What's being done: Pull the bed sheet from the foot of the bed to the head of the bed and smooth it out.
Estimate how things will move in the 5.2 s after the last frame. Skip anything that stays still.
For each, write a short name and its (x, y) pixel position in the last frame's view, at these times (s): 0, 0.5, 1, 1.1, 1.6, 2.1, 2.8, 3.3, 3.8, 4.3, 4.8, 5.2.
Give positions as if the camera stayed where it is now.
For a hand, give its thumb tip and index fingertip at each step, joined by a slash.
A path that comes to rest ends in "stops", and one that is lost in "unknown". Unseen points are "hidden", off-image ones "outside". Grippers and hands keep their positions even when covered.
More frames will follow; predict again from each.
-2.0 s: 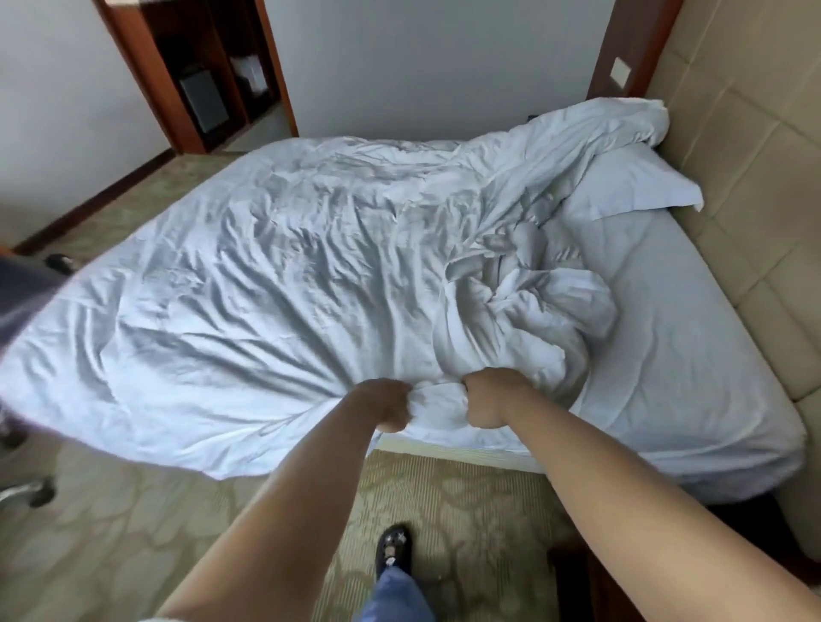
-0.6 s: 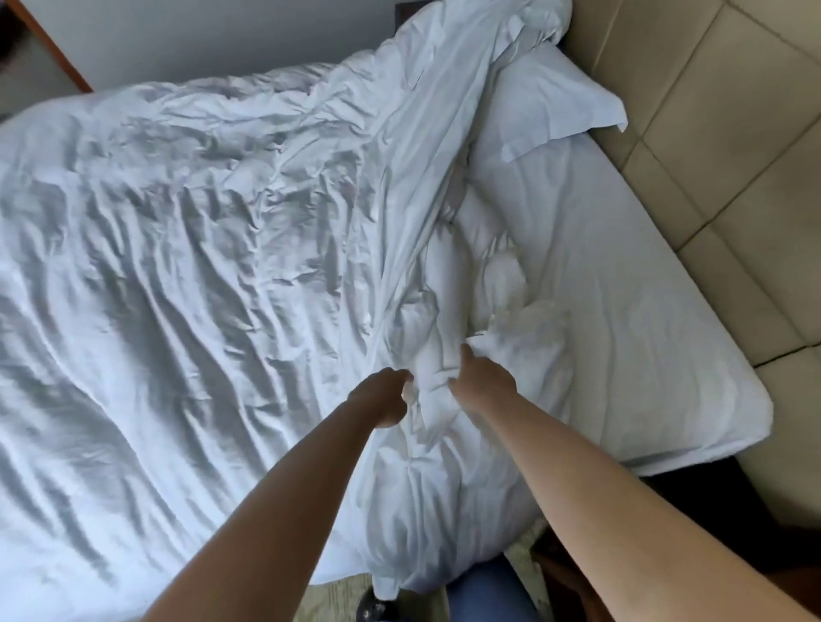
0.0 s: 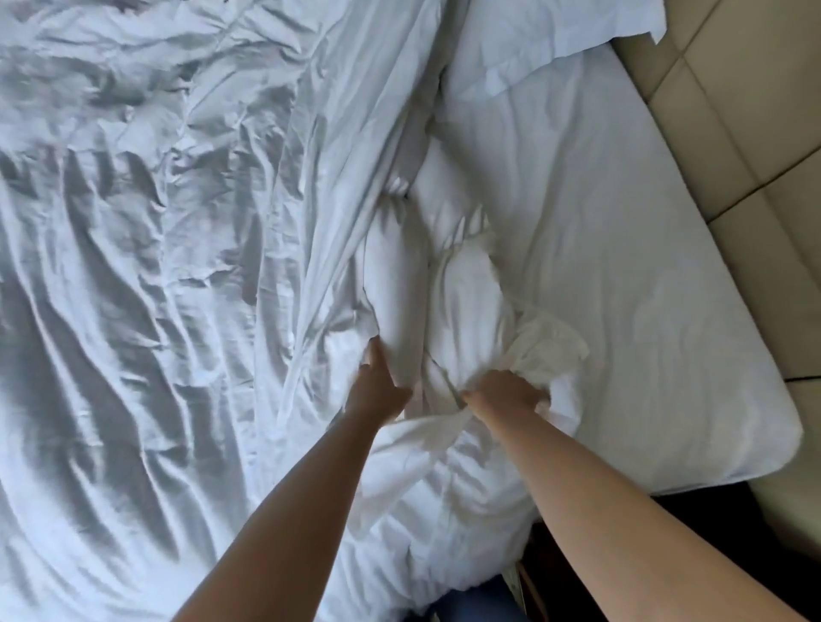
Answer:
white duvet in cover sheet: (244, 308) (231, 324) (151, 447) (150, 466) (138, 427) (128, 483) outside outside outside outside outside outside
left hand: (407, 386)/(371, 334) (469, 440)/(486, 407) (433, 471)/(454, 455) (438, 501)/(459, 501) (452, 580)/(468, 537) (383, 612)/outside outside outside outside outside outside outside
right hand: (476, 392)/(497, 397) (509, 436)/(519, 449) (423, 596)/outside (428, 557)/(448, 594) (403, 469)/(470, 449) (495, 555)/(517, 509) outside outside outside outside outside outside

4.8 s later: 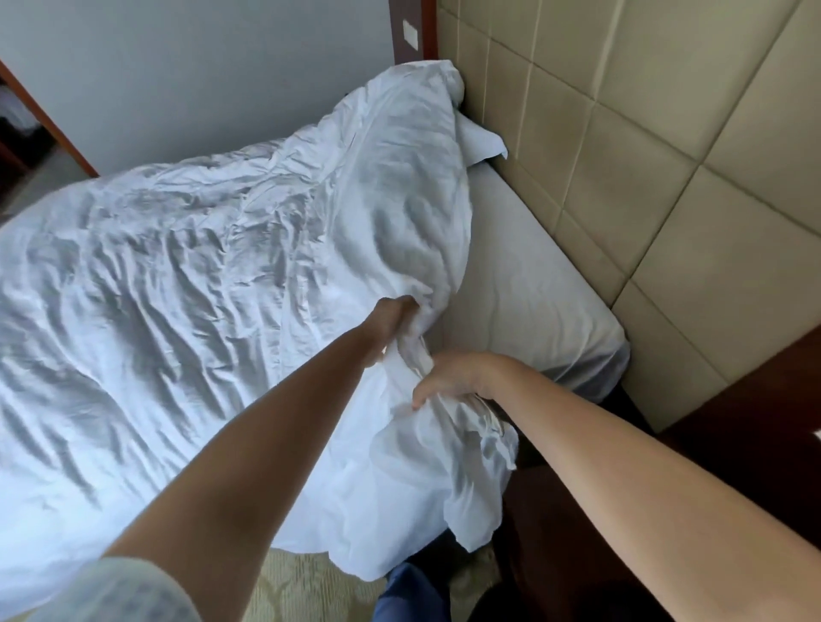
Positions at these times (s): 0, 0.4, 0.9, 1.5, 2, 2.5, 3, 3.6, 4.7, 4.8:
white duvet in cover sheet: (250, 340) (272, 335) (268, 313) (256, 304) (225, 302) (138, 282) (132, 267) (222, 269) (416, 260) (417, 249)
left hand: (424, 300)/(422, 317) (398, 314)/(408, 312) (388, 310)/(398, 303) (368, 295)/(360, 303) (303, 336)/(333, 314) (184, 334)/(203, 332) (171, 335)/(190, 339) (347, 282)/(350, 267) (563, 307)/(554, 301) (576, 276)/(569, 273)
right hand: (409, 406)/(415, 391) (410, 327)/(413, 363) (403, 306)/(392, 313) (377, 318)/(369, 334) (387, 366)/(392, 368) (281, 304)/(307, 312) (230, 271)/(265, 292) (410, 236)/(420, 221) (536, 357)/(554, 333) (578, 312)/(584, 300)

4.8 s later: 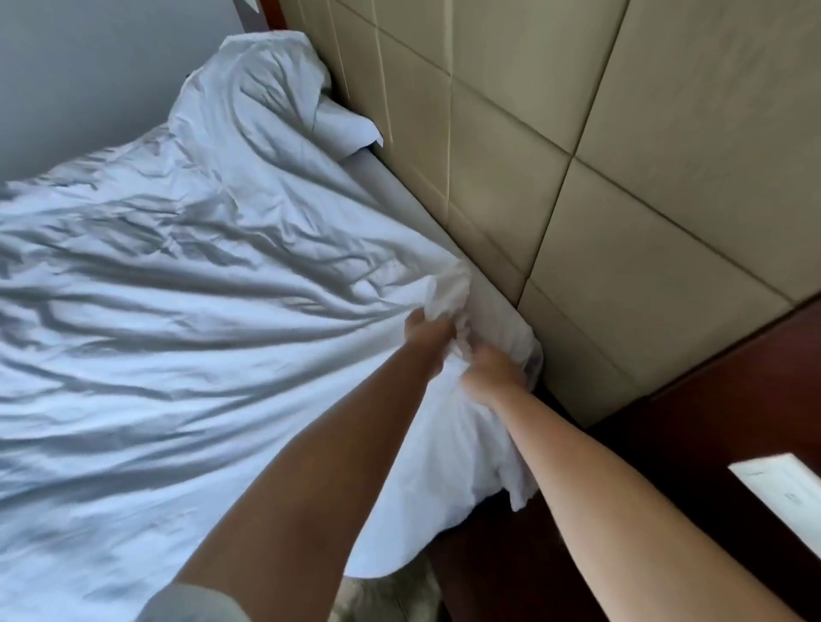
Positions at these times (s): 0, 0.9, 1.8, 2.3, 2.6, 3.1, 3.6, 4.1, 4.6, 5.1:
white duvet in cover sheet: (244, 333) (140, 397) (56, 388) (84, 323) (96, 294) (154, 294) (162, 317) (102, 374) (27, 431) outside
left hand: (454, 329)/(451, 314) (380, 471)/(370, 391) (255, 403)/(223, 312) unknown
right hand: (466, 369)/(473, 345) (368, 337)/(362, 342) (255, 262)/(268, 278) unknown

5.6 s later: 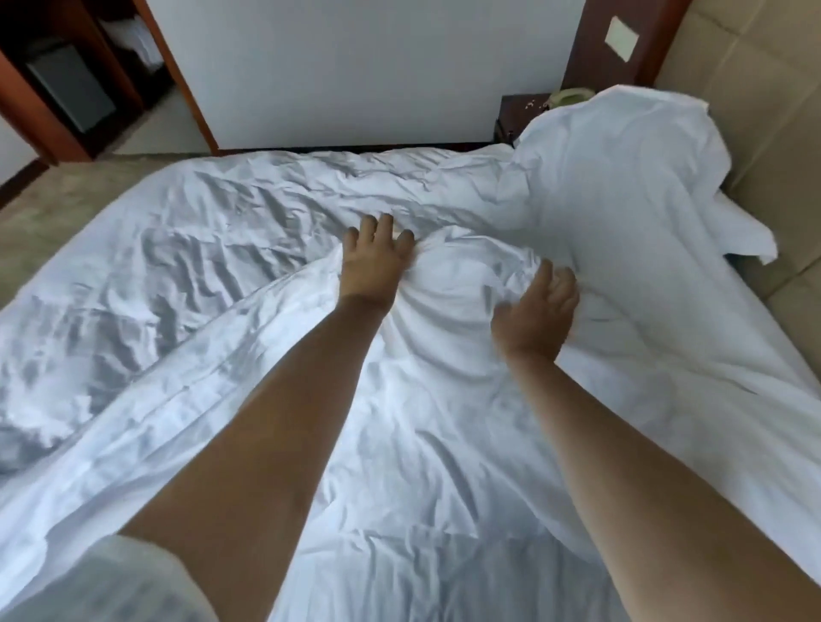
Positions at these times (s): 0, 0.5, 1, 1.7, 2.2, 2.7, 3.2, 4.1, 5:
white duvet in cover sheet: (410, 321) (415, 325) (415, 325) (494, 332) (493, 335) (494, 315) (498, 299) (551, 313) (567, 314)
left hand: (379, 266)/(389, 269) (403, 387)/(416, 357) (506, 442)/(526, 402) (675, 405)/(674, 383) (635, 362)/(635, 344) (639, 300)/(625, 267) (657, 306)/(645, 292) outside/(819, 383) outside
right hand: (508, 304)/(546, 269) (457, 374)/(476, 333) (575, 453)/(600, 398) (745, 403)/(717, 396) (661, 376)/(673, 340) (708, 283)/(714, 282) (726, 307)/(741, 302) outside outside

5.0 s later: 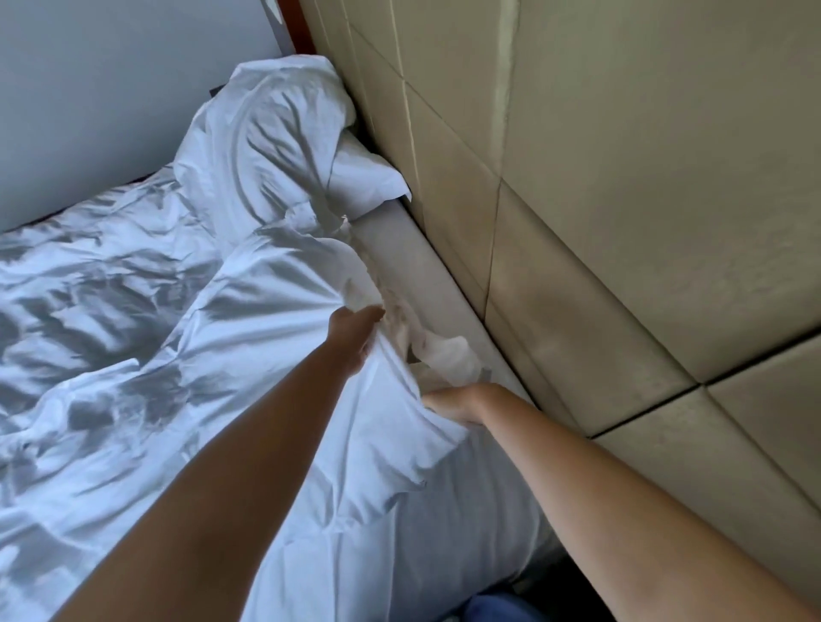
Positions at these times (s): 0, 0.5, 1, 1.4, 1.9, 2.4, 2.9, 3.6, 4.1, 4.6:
white duvet in cover sheet: (212, 340) (235, 324) (219, 324) (235, 319) (233, 320) (236, 314) (243, 303) (256, 295) (284, 311) (308, 313)
left hand: (385, 314)/(382, 309) (371, 305)/(383, 318) (363, 345)/(362, 350) (368, 320)/(389, 342) (371, 330)/(360, 329) (395, 304)/(382, 302) (405, 299)/(397, 293) (424, 314)/(436, 285) (449, 403)/(468, 345) (447, 427)/(459, 411)
right hand: (408, 398)/(414, 397) (442, 426)/(446, 433) (428, 391)/(429, 387) (409, 359)/(418, 361) (399, 406)/(415, 385) (481, 387)/(489, 374) (442, 374)/(449, 366) (503, 333)/(509, 338) (512, 401)/(524, 401) (520, 424)/(507, 421)

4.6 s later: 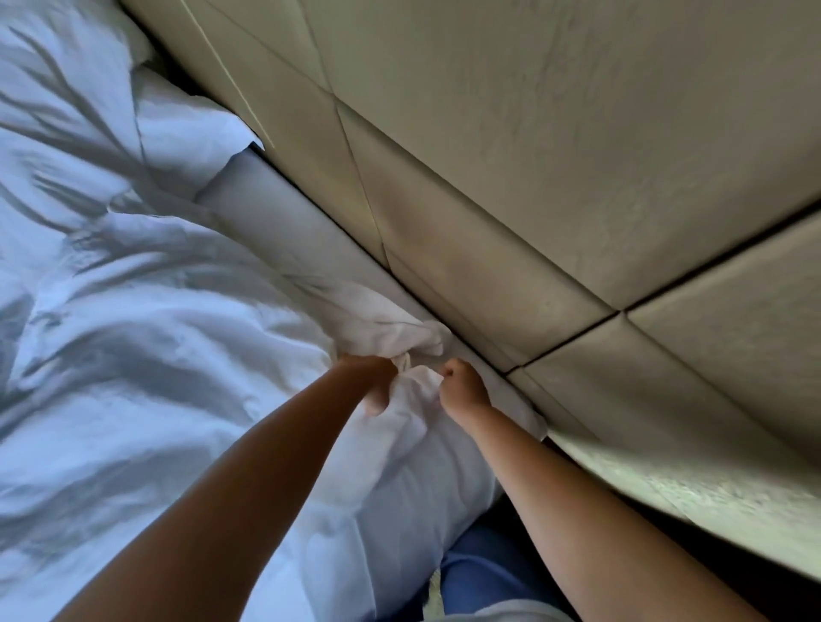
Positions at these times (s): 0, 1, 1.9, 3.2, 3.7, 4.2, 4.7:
white duvet in cover sheet: (154, 340) (106, 373) (117, 329) (138, 310) (131, 305) (111, 293) (117, 315)
left hand: (374, 411)/(384, 385) (330, 401)/(365, 388) (363, 295)/(377, 286) (305, 320)/(327, 272) (282, 260)/(289, 256) (257, 226)/(268, 219) (351, 315)/(378, 305)
right hand: (450, 377)/(436, 379) (444, 351)/(443, 344) (460, 339)/(470, 336) (363, 310)/(373, 301) (339, 295)/(342, 311) (346, 340)/(398, 368) (372, 426)/(406, 389)

